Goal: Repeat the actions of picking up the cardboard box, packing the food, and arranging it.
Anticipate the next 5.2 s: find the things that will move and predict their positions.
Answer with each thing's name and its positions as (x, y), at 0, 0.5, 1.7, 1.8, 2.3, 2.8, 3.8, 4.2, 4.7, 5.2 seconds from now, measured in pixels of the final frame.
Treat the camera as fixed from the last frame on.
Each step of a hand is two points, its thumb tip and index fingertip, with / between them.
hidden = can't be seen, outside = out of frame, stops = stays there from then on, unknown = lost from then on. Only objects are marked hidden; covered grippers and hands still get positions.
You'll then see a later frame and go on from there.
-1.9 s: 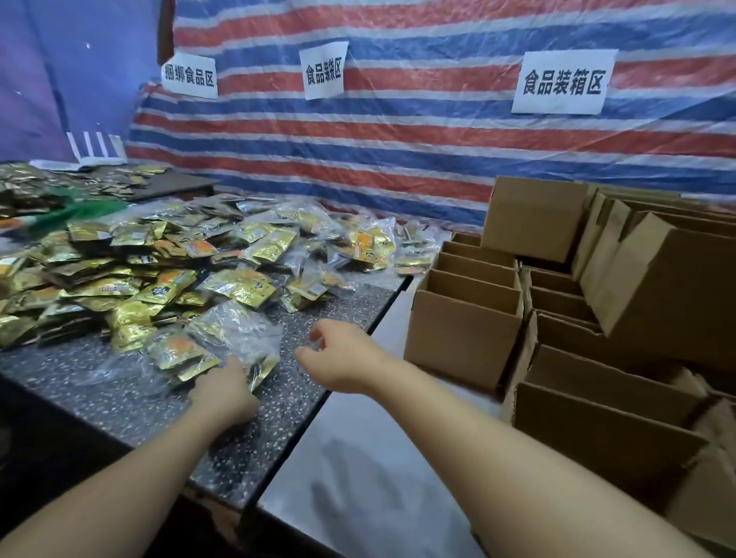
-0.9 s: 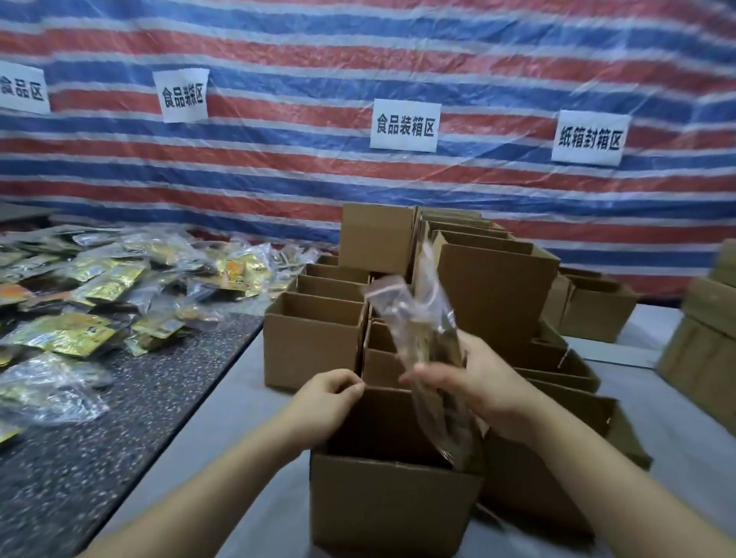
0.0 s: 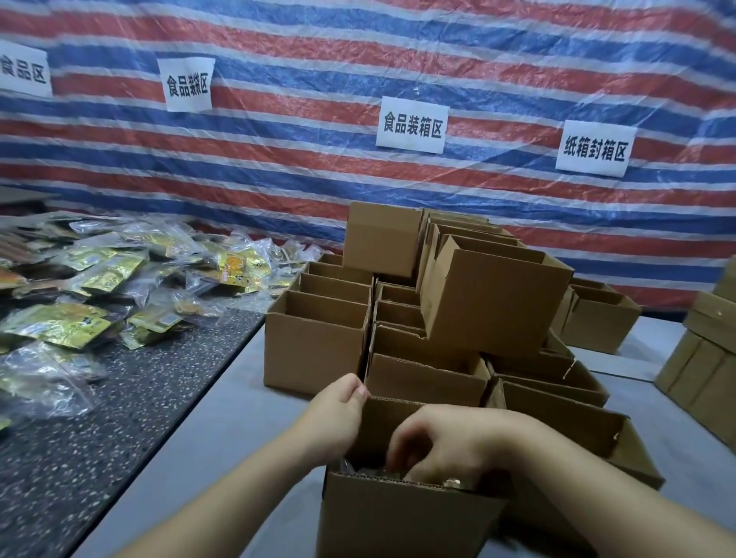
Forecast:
open cardboard box: (408, 495) (408, 495) (328, 262) (334, 225) (371, 224) (377, 247) (380, 228) stops
left hand: (361, 379)/(367, 400) (364, 377)/(369, 400) (258, 193)/(278, 210) (272, 156)/(290, 173) (340, 170)/(339, 186) (350, 204)/(349, 212) (451, 177)/(454, 189) (627, 278)/(624, 297) (616, 233)/(617, 235) (537, 271)/(535, 271)
right hand: (401, 476)/(376, 459) (385, 441)/(401, 476) (400, 232)/(425, 188) (396, 185)/(426, 153) (372, 173)/(397, 177) (380, 207)/(393, 208) (527, 181)/(522, 196) (638, 301)/(638, 321) (609, 300)/(606, 303) (542, 288)/(539, 268)

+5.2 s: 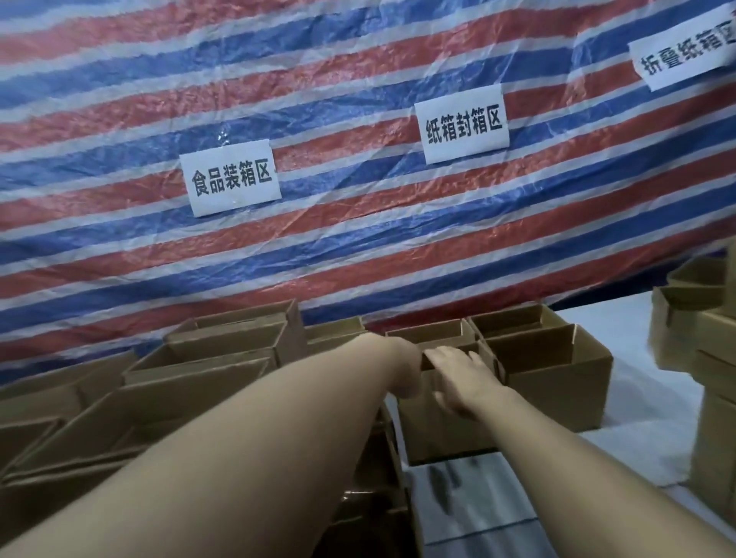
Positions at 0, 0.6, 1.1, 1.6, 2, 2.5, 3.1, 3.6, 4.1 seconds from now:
open cardboard box: (446, 412) (463, 407) hidden hidden hidden hidden hidden outside outside
left hand: (404, 383)/(408, 373) (427, 364)/(426, 357) unknown
right hand: (437, 389)/(425, 349) (441, 390)/(426, 373) unknown

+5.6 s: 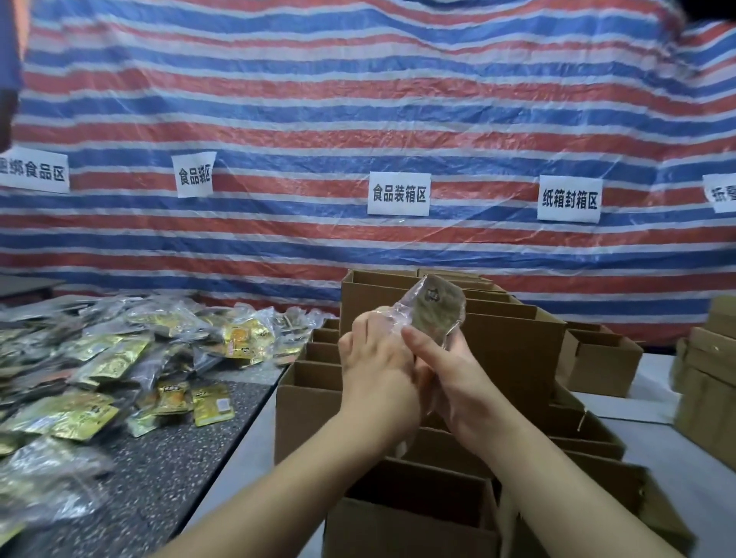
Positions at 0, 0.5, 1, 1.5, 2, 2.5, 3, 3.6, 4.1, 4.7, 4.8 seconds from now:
clear bag of gold snack packets: (423, 328) (452, 373) (396, 486) hidden hidden hidden hidden hidden hidden hidden hidden
clear bag of gold snack packets: hidden hidden (163, 368) (163, 368) (163, 368) (163, 368) (173, 360) (212, 341) (352, 330) (517, 395) (528, 400)
left hand: (424, 355)/(407, 322) (458, 387)/(432, 326) (355, 455)/(371, 463) (367, 475)/(384, 485) (372, 478)/(390, 489) (318, 389)/(326, 387) (221, 354)/(198, 350) (209, 301)/(214, 309) (338, 265)/(351, 275) (474, 367)/(447, 342) (461, 373)/(442, 361)
right hand: (398, 334)/(412, 306) (438, 352)/(433, 350) (412, 494)/(403, 483) outside unknown

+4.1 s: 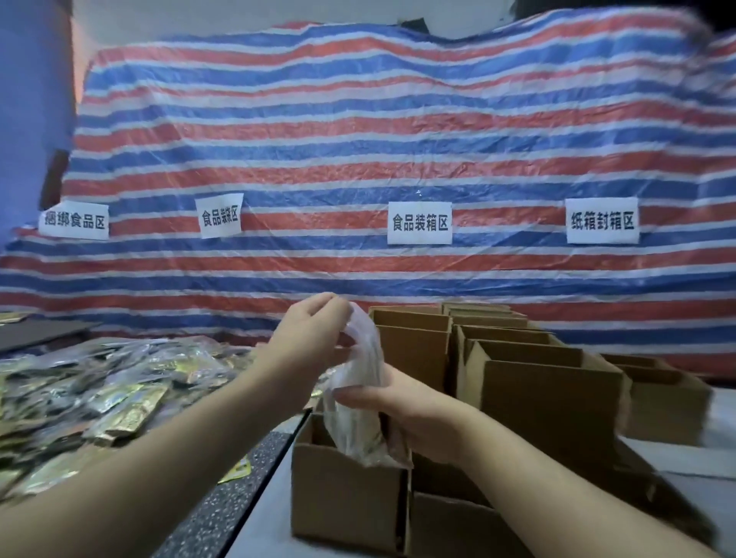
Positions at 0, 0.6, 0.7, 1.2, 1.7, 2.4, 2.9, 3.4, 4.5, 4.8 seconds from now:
open cardboard box: outside outside outside outside outside outside outside outside (399, 365) (399, 374)
clear bag of gold snack packets: (360, 397) (588, 504) (610, 521) outside hidden hidden hidden hidden hidden hidden
left hand: (346, 312)/(361, 323) (515, 435)/(479, 399) (499, 443)/(474, 422) outside outside outside outside outside (355, 316)/(363, 328) (355, 327)/(358, 336)
right hand: (326, 394)/(326, 362) (508, 415)/(492, 386) (516, 425)/(509, 385) outside outside outside outside/(502, 535) outside (429, 316)/(448, 301) (410, 317)/(427, 307)

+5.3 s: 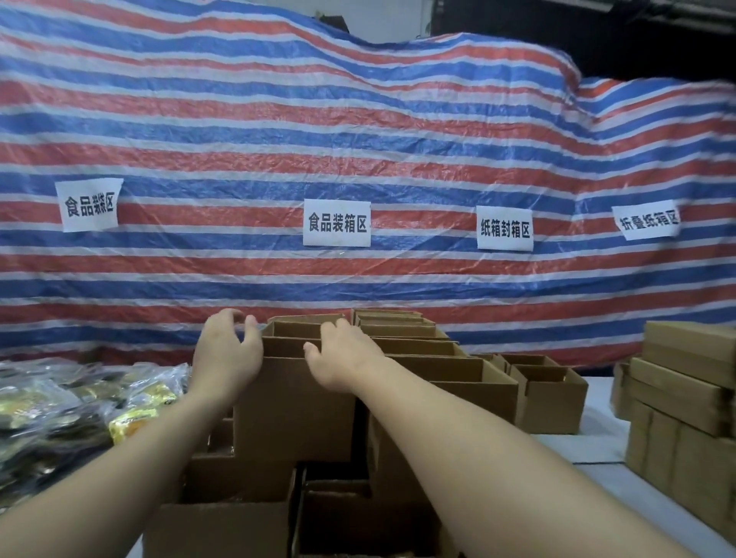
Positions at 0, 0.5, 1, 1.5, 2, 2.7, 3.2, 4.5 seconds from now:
open cardboard box: (550, 398) (550, 398) (550, 398) (557, 401) (560, 417) outside outside outside
left hand: (251, 313)/(246, 317) (399, 366)/(418, 377) (594, 332)/(593, 341) (537, 344)/(533, 345) (554, 360)/(546, 362) outside/(616, 352) outside outside
right hand: (304, 344)/(321, 325) (401, 402)/(390, 405) (585, 383)/(590, 406) (528, 381)/(521, 378) (535, 389)/(535, 390) (663, 431)/(641, 437) outside outside

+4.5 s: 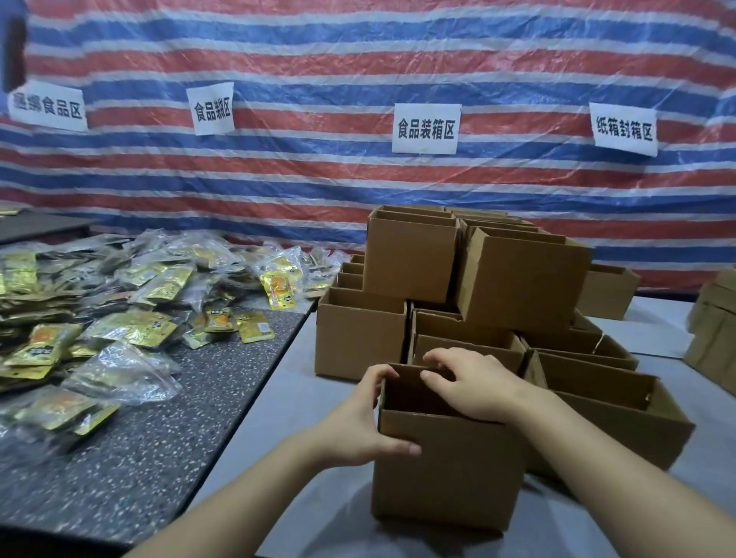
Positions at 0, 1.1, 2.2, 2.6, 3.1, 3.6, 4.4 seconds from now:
clear bag of gold snack packets: (124, 373) (136, 364) (248, 363) (453, 280) (484, 373) hidden hidden
left hand: (423, 449)/(404, 375) (176, 383)/(146, 367) (273, 347)/(244, 324) (456, 245)/(437, 249) (398, 368)/(409, 383) (407, 370)/(415, 388) (395, 369)/(405, 385)
right hand: (418, 370)/(418, 354) (361, 337)/(368, 331) (392, 319)/(393, 319) (457, 246)/(415, 261) (455, 394)/(435, 375) (423, 437)/(417, 438) (386, 422)/(392, 448)

